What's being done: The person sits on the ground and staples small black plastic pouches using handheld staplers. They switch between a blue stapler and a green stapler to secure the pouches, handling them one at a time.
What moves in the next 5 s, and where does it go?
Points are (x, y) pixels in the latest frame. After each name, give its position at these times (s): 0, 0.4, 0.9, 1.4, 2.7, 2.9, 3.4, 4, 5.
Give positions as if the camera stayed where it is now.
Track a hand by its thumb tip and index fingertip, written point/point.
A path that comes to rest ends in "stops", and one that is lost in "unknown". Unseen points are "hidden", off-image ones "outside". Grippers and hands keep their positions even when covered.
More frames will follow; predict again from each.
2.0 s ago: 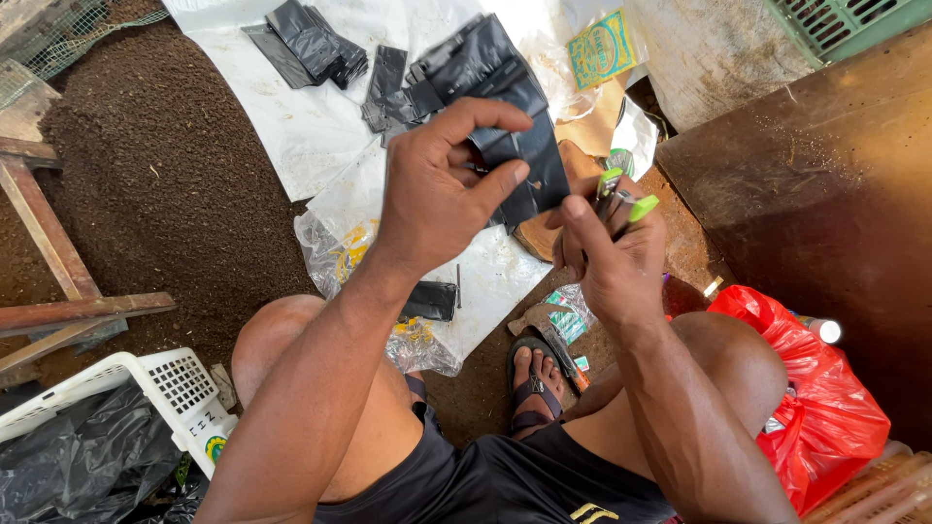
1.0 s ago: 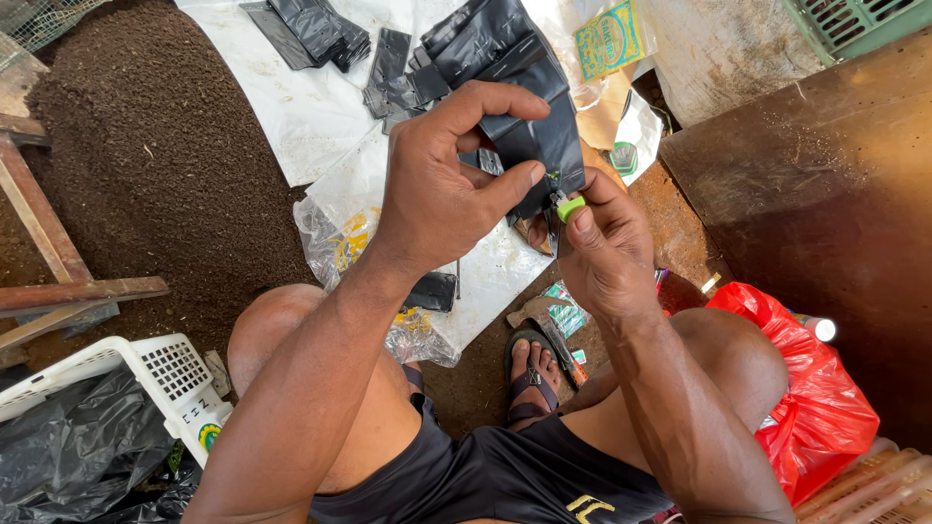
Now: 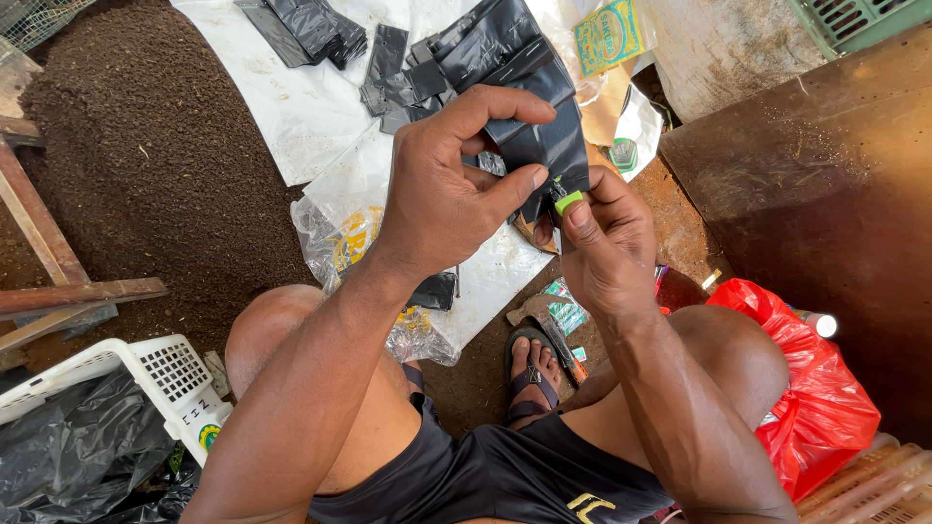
green stapler: (564, 210) (580, 209) (582, 204) (551, 222) (618, 202) (618, 200) (619, 200) (620, 209) (612, 244)
bunch of black plastic pouches: (524, 99) (522, 108) (523, 103) (517, 98) (512, 111) (514, 129) (534, 165) (535, 183) (532, 113)
left hand: (540, 168)/(546, 114) (537, 170)/(539, 111) (537, 171)/(542, 117) (536, 161)/(534, 107) (498, 112)/(491, 52) (487, 112)/(455, 16) (498, 136)/(554, 120) (492, 140)/(535, 129) (525, 146)/(556, 121)
right hand: (579, 203)/(560, 188) (601, 199)/(567, 175) (599, 193)/(578, 178) (575, 217)/(538, 187) (541, 205)/(576, 161) (547, 208)/(569, 165) (549, 203)/(581, 150) (549, 211)/(591, 160) (543, 227)/(565, 186)

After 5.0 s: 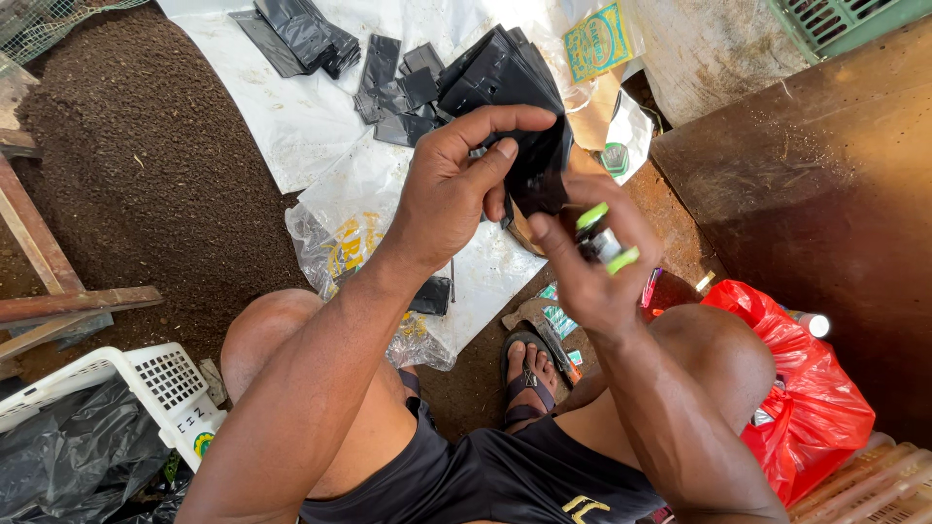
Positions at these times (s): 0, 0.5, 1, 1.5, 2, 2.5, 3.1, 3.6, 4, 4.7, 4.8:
green stapler: (601, 242) (612, 212) (606, 195) (636, 187) (625, 197) (623, 200) (551, 215) (549, 217) (550, 215) (554, 208) (554, 208)
bunch of black plastic pouches: (521, 114) (527, 143) (525, 122) (531, 124) (518, 123) (503, 99) (488, 96) (501, 106) (504, 113) stops
left hand: (515, 146)/(545, 122) (543, 175)/(560, 129) (535, 149)/(553, 120) (530, 181)/(561, 127) (529, 169)/(542, 105) (528, 172)/(533, 99) (508, 160)/(506, 81) (515, 171)/(530, 95) (514, 179)/(534, 95) (519, 181)/(538, 101) (518, 181)/(535, 105)
right hand: (533, 225)/(555, 185) (548, 192)/(598, 159) (542, 190)/(569, 189) (577, 189)/(604, 162) (573, 176)/(582, 171) (561, 189)/(573, 179) (585, 198)/(535, 185) (572, 208)/(535, 188) (575, 206)/(540, 184) (578, 198)/(545, 178) (578, 197)/(548, 179)

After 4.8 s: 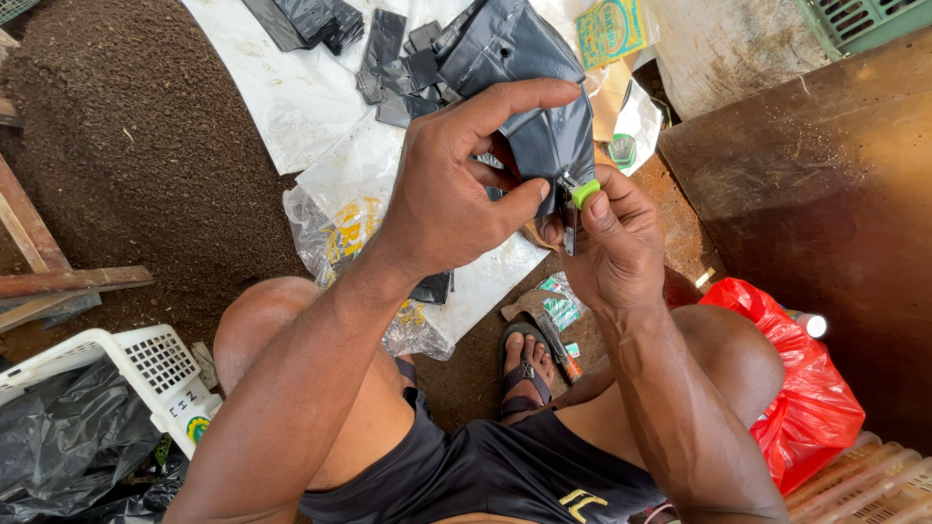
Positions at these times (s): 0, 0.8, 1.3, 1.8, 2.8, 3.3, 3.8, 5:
green stapler: (574, 207) (588, 206) (602, 201) (607, 198) (565, 205) (626, 196) (638, 209) (569, 218)
bunch of black plastic pouches: (533, 109) (529, 107) (533, 109) (534, 108) (540, 102) (532, 112) (527, 127) (514, 81)
left hand: (540, 177)/(565, 98) (541, 184)/(565, 97) (542, 185)/(569, 87) (542, 166)/(565, 95) (539, 163)/(570, 87) (531, 116)/(526, 52) (506, 116)/(512, 69) (534, 136)/(524, 56)
right hand: (601, 197)/(567, 176) (617, 194)/(578, 174) (630, 188)/(588, 171) (636, 186)/(599, 168) (583, 201)/(563, 180) (553, 198)/(582, 176) (567, 212)/(595, 196) (603, 206)/(550, 180)

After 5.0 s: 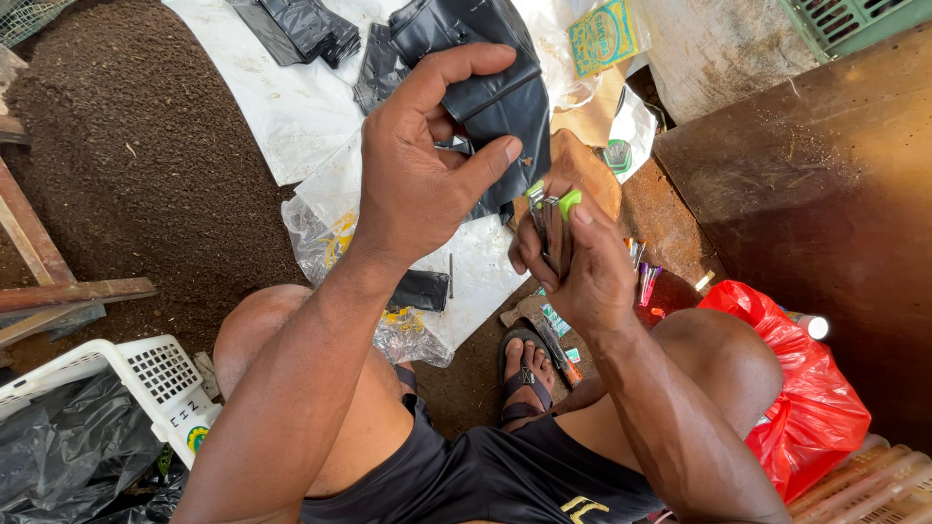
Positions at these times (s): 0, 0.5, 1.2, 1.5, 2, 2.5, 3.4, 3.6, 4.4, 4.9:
green stapler: (553, 220) (548, 219) (550, 207) (568, 211) (576, 205) (575, 199) (539, 208) (577, 215) (616, 179) (613, 188)
bunch of black plastic pouches: (492, 90) (502, 105) (511, 110) (498, 106) (509, 109) (509, 109) (513, 109) (517, 120) (512, 138) (525, 147)
left hand: (514, 142)/(500, 66) (524, 160)/(519, 82) (532, 167)/(532, 91) (521, 158)/(514, 71) (527, 162)/(524, 79) (527, 161)/(520, 87) (535, 162)/(527, 89) (504, 171)/(527, 93) (495, 111)/(492, 72) (489, 127)/(532, 125)
right hand: (586, 207)/(534, 184) (563, 220)/(527, 176) (558, 204)/(539, 181) (591, 204)/(552, 179) (598, 194)/(560, 166) (593, 193)/(561, 173) (546, 207)/(528, 191) (574, 230)/(545, 192) (568, 191)/(572, 170) (554, 187)/(566, 177)

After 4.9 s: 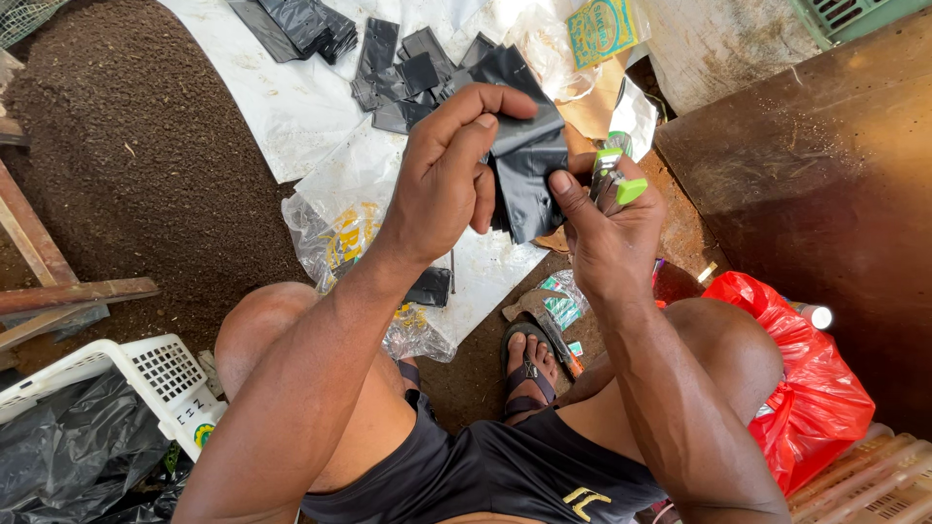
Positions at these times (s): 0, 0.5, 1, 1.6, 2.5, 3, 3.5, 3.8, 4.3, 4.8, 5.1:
green stapler: (613, 180) (615, 180) (629, 173) (547, 199) (544, 198) (558, 196) (563, 189) (563, 197) (535, 207) (542, 206) (627, 173)
bunch of black plastic pouches: (524, 140) (519, 113) (512, 114) (477, 92) (497, 98) (495, 101) (494, 102) (492, 102) (497, 101) (503, 99) (511, 92)
left hand: (488, 119)/(531, 117) (512, 138)/(540, 133) (531, 166)/(538, 108) (505, 143)/(504, 81) (523, 155)/(524, 92) (522, 156)/(522, 93) (522, 155)/(523, 94) (519, 150)/(519, 89) (524, 153)/(522, 91) (517, 148)/(522, 92) (515, 138)/(529, 102)
right hand: (554, 180)/(566, 170) (560, 178)/(564, 183) (563, 185)/(576, 186) (582, 184)/(532, 173) (564, 188)/(529, 159) (581, 182)/(547, 170) (582, 175)/(558, 167) (588, 185)/(554, 167) (556, 200)/(522, 184) (561, 203)/(532, 184) (572, 173)/(570, 151)

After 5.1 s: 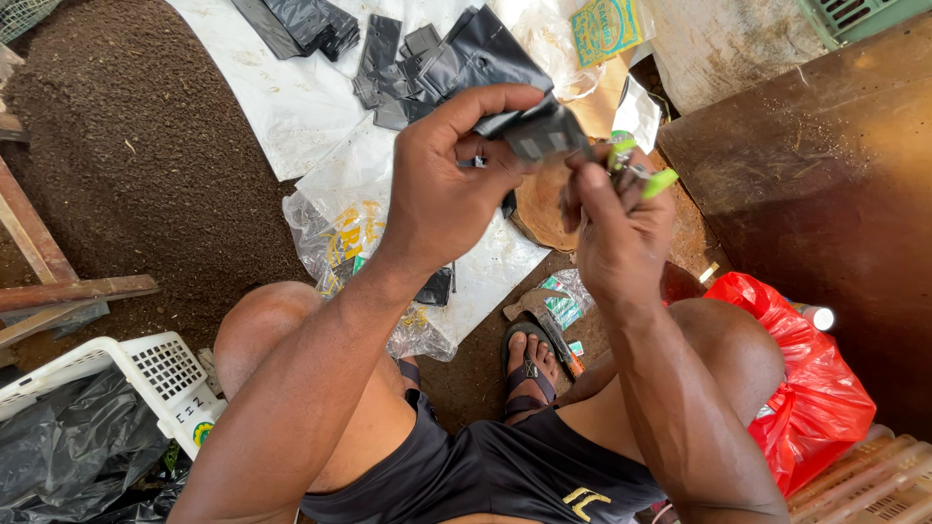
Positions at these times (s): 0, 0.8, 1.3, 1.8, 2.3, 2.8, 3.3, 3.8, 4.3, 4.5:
green stapler: (633, 173) (622, 187) (642, 174) (575, 187) (546, 200) (546, 197) (545, 192) (567, 191) (558, 195) (545, 208)
bunch of black plastic pouches: (517, 90) (516, 121) (527, 117) (479, 88) (493, 91) (505, 94) (510, 96) (501, 100) stops
left hand: (521, 137)/(535, 100) (473, 101)/(524, 101) (528, 159)/(543, 104) (507, 135)/(500, 60) (519, 142)/(513, 68) (524, 151)/(525, 90) (529, 155)/(530, 88) (526, 153)/(523, 83) (524, 154)/(521, 83) (525, 147)/(517, 77)
right hand: (577, 173)/(576, 150) (557, 180)/(564, 180) (588, 169)/(585, 173) (600, 171)/(559, 158) (569, 188)/(536, 160) (560, 189)/(531, 165) (556, 185)/(543, 177) (585, 179)/(556, 160) (582, 185)/(549, 165) (567, 198)/(532, 186)

